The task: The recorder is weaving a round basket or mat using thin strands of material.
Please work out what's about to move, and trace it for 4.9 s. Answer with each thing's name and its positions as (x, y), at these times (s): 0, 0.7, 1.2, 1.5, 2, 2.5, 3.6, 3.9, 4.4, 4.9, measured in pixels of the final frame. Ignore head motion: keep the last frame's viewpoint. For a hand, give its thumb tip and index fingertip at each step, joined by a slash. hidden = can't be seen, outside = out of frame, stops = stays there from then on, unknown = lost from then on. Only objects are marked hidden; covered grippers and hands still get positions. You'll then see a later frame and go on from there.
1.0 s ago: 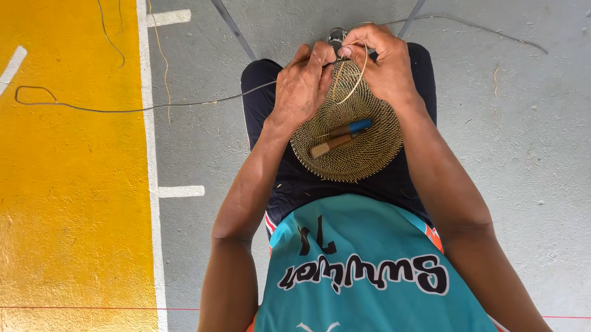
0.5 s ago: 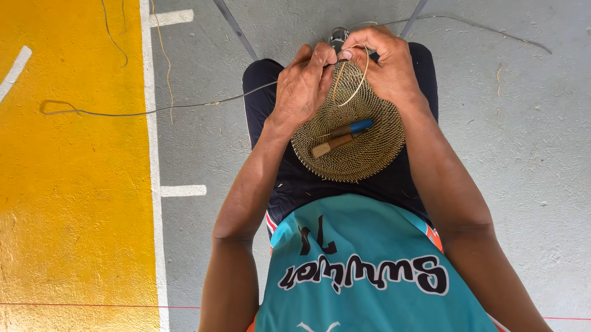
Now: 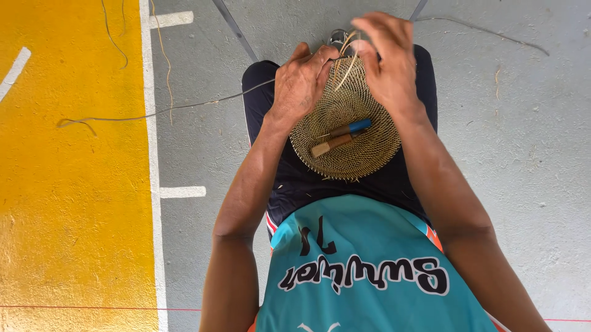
pale weaving strand: (351, 65) (344, 64) (349, 63) (385, 76) (400, 94) (390, 98) (374, 38) (335, 103) (353, 78) (376, 75)
long dark strand: (166, 111) (168, 108) (169, 98) (161, 47) (158, 115) (151, 119) (156, 114) (181, 107) (174, 105) (174, 102)
left hand: (330, 66)/(334, 53) (331, 62)/(328, 58) (329, 62)/(324, 58) (344, 65)/(340, 58) (339, 83)/(319, 78) (343, 80)/(328, 68) (340, 67)/(338, 62) (336, 60)/(332, 60) (343, 66)/(338, 64) (344, 69)/(339, 62)
right hand: (354, 52)/(347, 43) (332, 101)/(327, 96) (344, 109)/(340, 94) (355, 69)/(363, 60) (362, 75)/(370, 69) (364, 77)/(367, 72) (348, 71)/(354, 68) (313, 172)/(311, 167) (352, 47)/(351, 43) (356, 55)/(360, 48)

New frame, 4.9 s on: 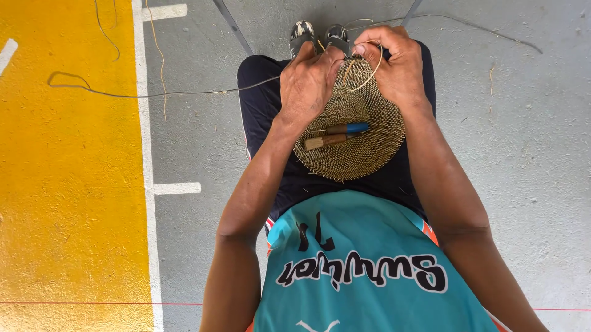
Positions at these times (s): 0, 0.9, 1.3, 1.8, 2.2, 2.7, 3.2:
pale weaving strand: (374, 69) (394, 83) (386, 77) (386, 61) (357, 59) (406, 51) (361, 56)
long dark strand: (166, 93) (170, 99) (157, 109) (148, 97) (170, 105) (172, 104) (159, 101)
left hand: (342, 62)/(337, 55) (340, 66)/(338, 56) (337, 61)/(331, 58) (332, 68)/(358, 42) (337, 69)/(350, 46) (327, 61)/(347, 45) (331, 67)/(353, 47)
right hand: (354, 48)/(359, 41) (361, 70)/(366, 58) (360, 69)/(365, 58) (361, 42)/(367, 39) (336, 99)/(334, 88) (427, 36)/(431, 21) (350, 17)/(347, 13)

